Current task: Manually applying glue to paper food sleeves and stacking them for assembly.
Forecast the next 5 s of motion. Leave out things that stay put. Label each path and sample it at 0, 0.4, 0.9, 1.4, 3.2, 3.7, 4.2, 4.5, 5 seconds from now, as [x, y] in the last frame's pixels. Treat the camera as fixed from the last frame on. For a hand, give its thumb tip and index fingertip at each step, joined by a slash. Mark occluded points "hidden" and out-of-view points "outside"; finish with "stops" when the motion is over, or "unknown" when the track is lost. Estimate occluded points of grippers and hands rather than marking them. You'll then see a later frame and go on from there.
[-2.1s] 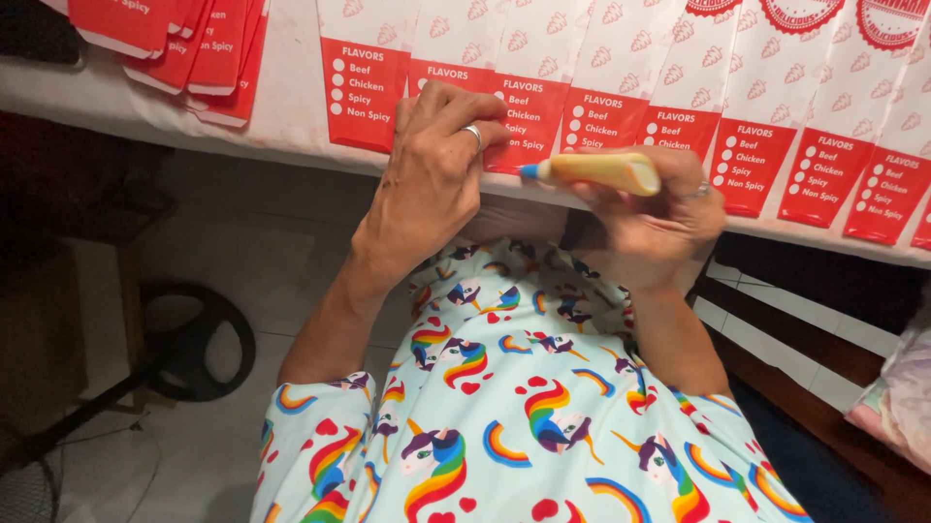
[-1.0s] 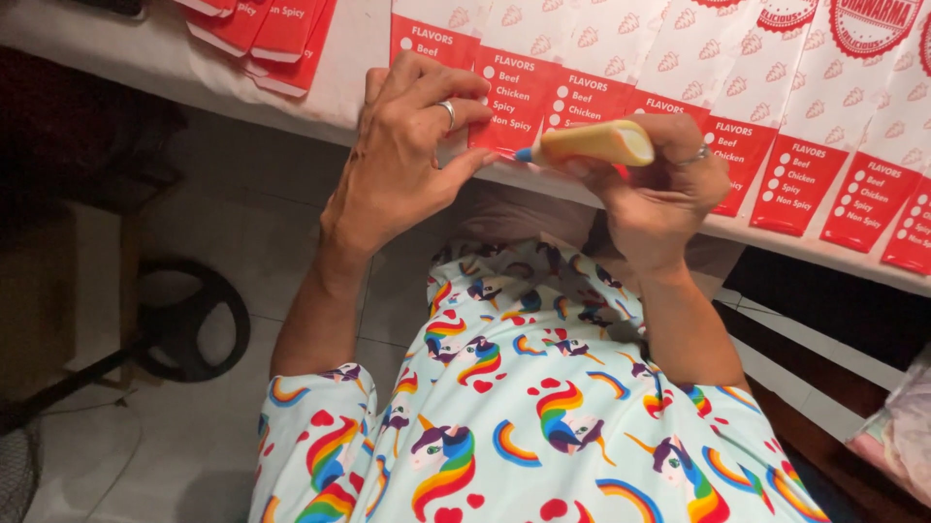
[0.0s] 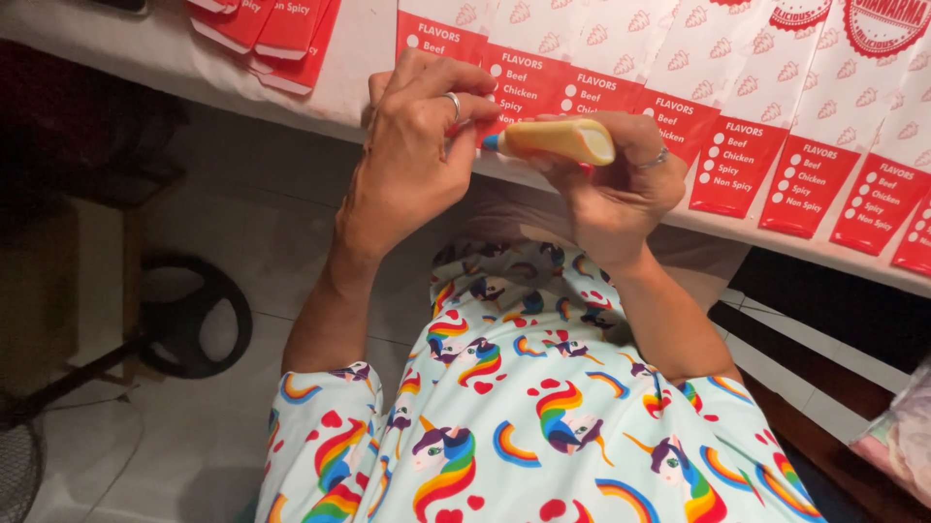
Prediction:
yellow glue bottle with blue tip: [553, 141] [625, 150] [494, 115] [496, 107] hidden hidden hidden hidden hidden
left hand: [466, 119]/[497, 119] [433, 96]/[457, 89] [397, 121]/[406, 89] [410, 113]/[402, 87] [571, 81]/[597, 77] [776, 225]/[766, 201] [763, 222]/[844, 166] [739, 230]/[842, 167] outside
right hand: [533, 152]/[581, 130] [614, 161]/[664, 149] [476, 128]/[523, 102] [486, 120]/[521, 86] unknown

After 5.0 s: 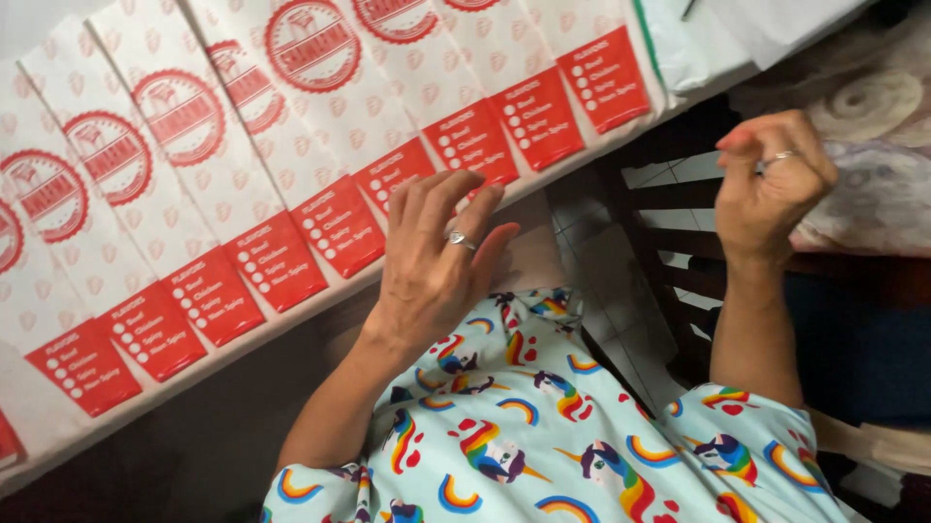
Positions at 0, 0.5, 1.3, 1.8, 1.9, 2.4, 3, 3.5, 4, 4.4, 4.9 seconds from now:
red and white shawarma sleeve: [570, 12] [570, 12] [570, 12] [570, 12] [570, 12] outside outside outside stops
left hand: [514, 218]/[497, 190] [619, 143]/[629, 122] [640, 159]/[698, 117] [603, 184]/[653, 148] [598, 191]/[641, 153] [619, 142]/[628, 105] [621, 144]/[615, 141] [614, 128]/[604, 140] [607, 126]/[600, 116] [616, 122]/[597, 102] [588, 137]/[599, 102]
right hand: [730, 138]/[724, 151] [649, 151]/[662, 119] [763, 90]/[825, 59] [711, 97]/[780, 66] [735, 97]/[784, 73] [657, 123]/[655, 89] [660, 117]/[667, 97] [664, 101]/[679, 123] [632, 106]/[663, 72] [662, 88]/[663, 77] [643, 95]/[664, 71]

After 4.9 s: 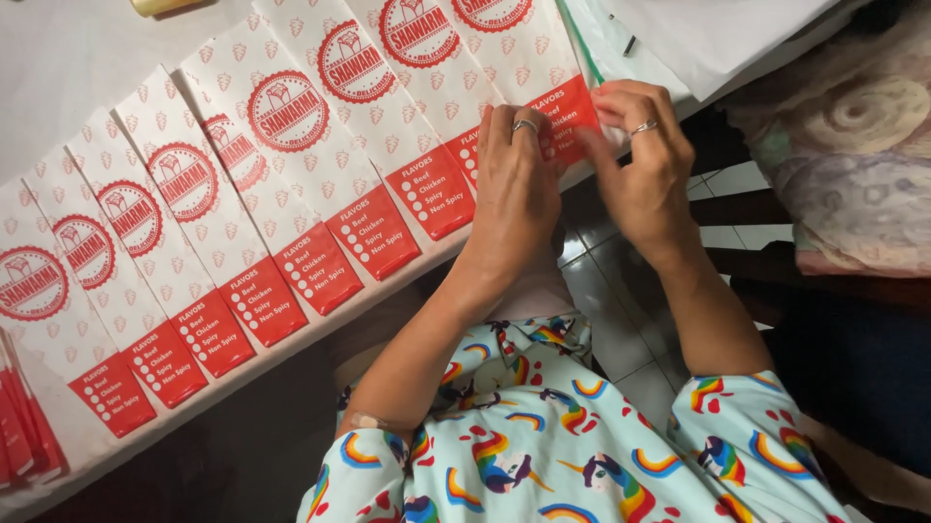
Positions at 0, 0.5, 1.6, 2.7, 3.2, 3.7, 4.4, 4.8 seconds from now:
red and white shawarma sleeve: [514, 36] [513, 42] [521, 63] stops
red and white shawarma sleeve: [439, 73] [439, 73] [451, 86] [452, 84] [450, 86] [459, 80] [456, 87] [456, 87]
red and white shawarma sleeve: [381, 106] [381, 106] [381, 106] [381, 106] [381, 106] [381, 106] [397, 121] [395, 123]
left hand: [546, 162]/[548, 129] [529, 175]/[555, 135] [491, 202]/[493, 201] [489, 201]/[475, 180] [475, 206]/[483, 180] [428, 244]/[420, 220] [437, 243]/[434, 242] [438, 227]/[426, 226]
right hand: [579, 121]/[596, 97] [604, 114]/[596, 91] [529, 179]/[527, 174] [519, 160]/[524, 160] [526, 153]/[520, 151] [483, 211]/[462, 191] [474, 220]/[469, 213] [445, 212]/[463, 211]

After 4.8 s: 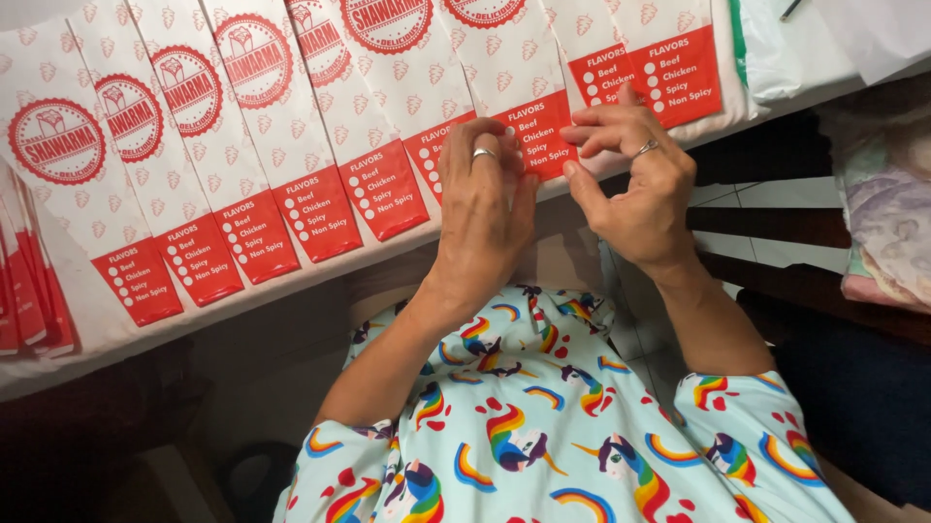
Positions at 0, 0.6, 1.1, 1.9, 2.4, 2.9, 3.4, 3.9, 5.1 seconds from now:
red and white shawarma sleeve: [409, 70] [409, 70] [409, 70] [409, 70] [417, 81] [423, 84] [424, 84] [425, 84] [431, 74]
left hand: [522, 171]/[514, 167] [543, 171]/[515, 146] [520, 177]/[519, 152] [453, 218]/[443, 195] [451, 218]/[441, 208] [451, 223]/[436, 217] [452, 201]/[439, 206] [461, 197]/[429, 189] [375, 247]/[352, 227]
right hand: [555, 153]/[577, 155] [555, 145]/[576, 147] [554, 148]/[571, 138] [557, 142]/[532, 129] [492, 209]/[484, 191] [495, 202]/[495, 200] [473, 187]/[493, 184] [470, 186]/[479, 164] [462, 186]/[442, 165]

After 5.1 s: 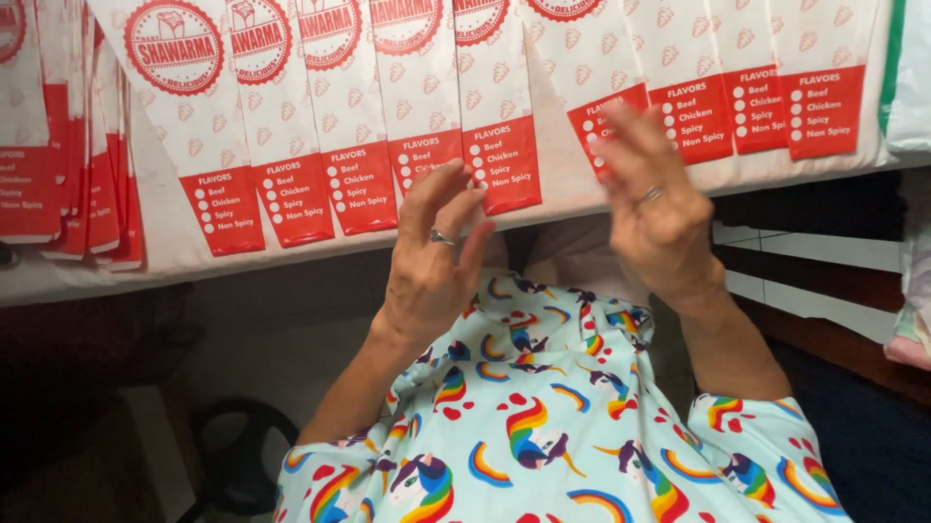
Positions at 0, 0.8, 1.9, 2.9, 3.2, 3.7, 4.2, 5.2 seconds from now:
red and white shawarma sleeve: [415, 83] [415, 83] [415, 83] [415, 83] [436, 86] stops
left hand: [489, 216]/[484, 190] [494, 208]/[493, 209] [500, 195]/[492, 175] [413, 229]/[399, 201] [430, 225]/[429, 211] [432, 210]/[427, 211] [432, 203]/[415, 191] [424, 209]/[414, 183]
right hand: [598, 170]/[590, 145] [543, 197]/[544, 198] [535, 187]/[541, 167] [462, 217]/[447, 181] [468, 223]/[463, 203] [473, 209]/[477, 204] [449, 201]/[461, 179] [467, 198]/[471, 177]

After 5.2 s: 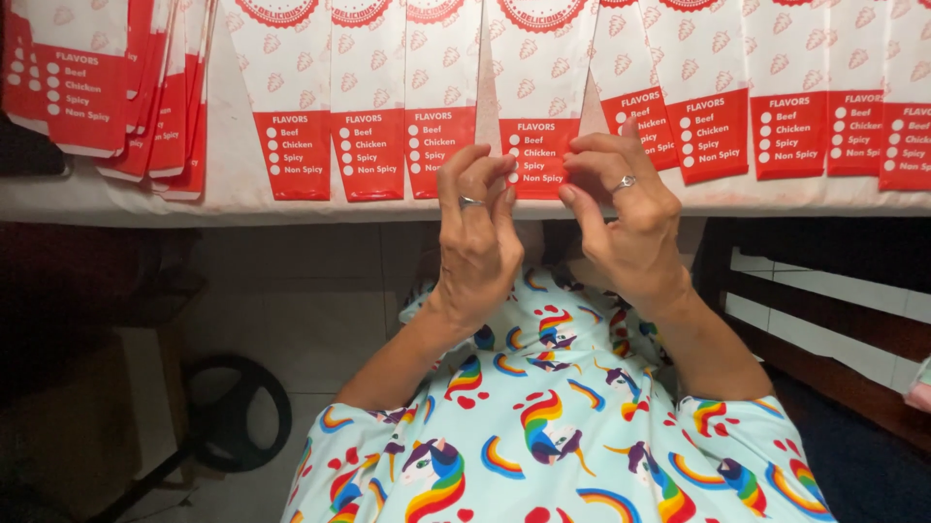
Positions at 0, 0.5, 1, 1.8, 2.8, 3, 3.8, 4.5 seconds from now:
red and white shawarma sleeve: [540, 67] [572, 54] [590, 33] stops
red and white shawarma sleeve: [441, 58] [441, 58] [435, 59] [469, 72] [463, 74] [461, 71] [471, 55] [467, 50]
red and white shawarma sleeve: [365, 61] [365, 61] [365, 61] [365, 61] [365, 61] [365, 61] [365, 61] [391, 67]
left hand: [509, 188]/[509, 158] [457, 205]/[438, 167] [432, 203]/[425, 175] [443, 192]/[440, 194] [434, 182]/[423, 165] [435, 185]/[432, 164] [335, 217]/[304, 193] [365, 208]/[361, 196]
right hand: [555, 183]/[566, 161] [590, 169]/[578, 136] [457, 200]/[449, 176] [490, 190]/[495, 196] [490, 187]/[486, 168] [461, 185]/[483, 167] [439, 172]/[450, 126] [405, 207]/[397, 196]

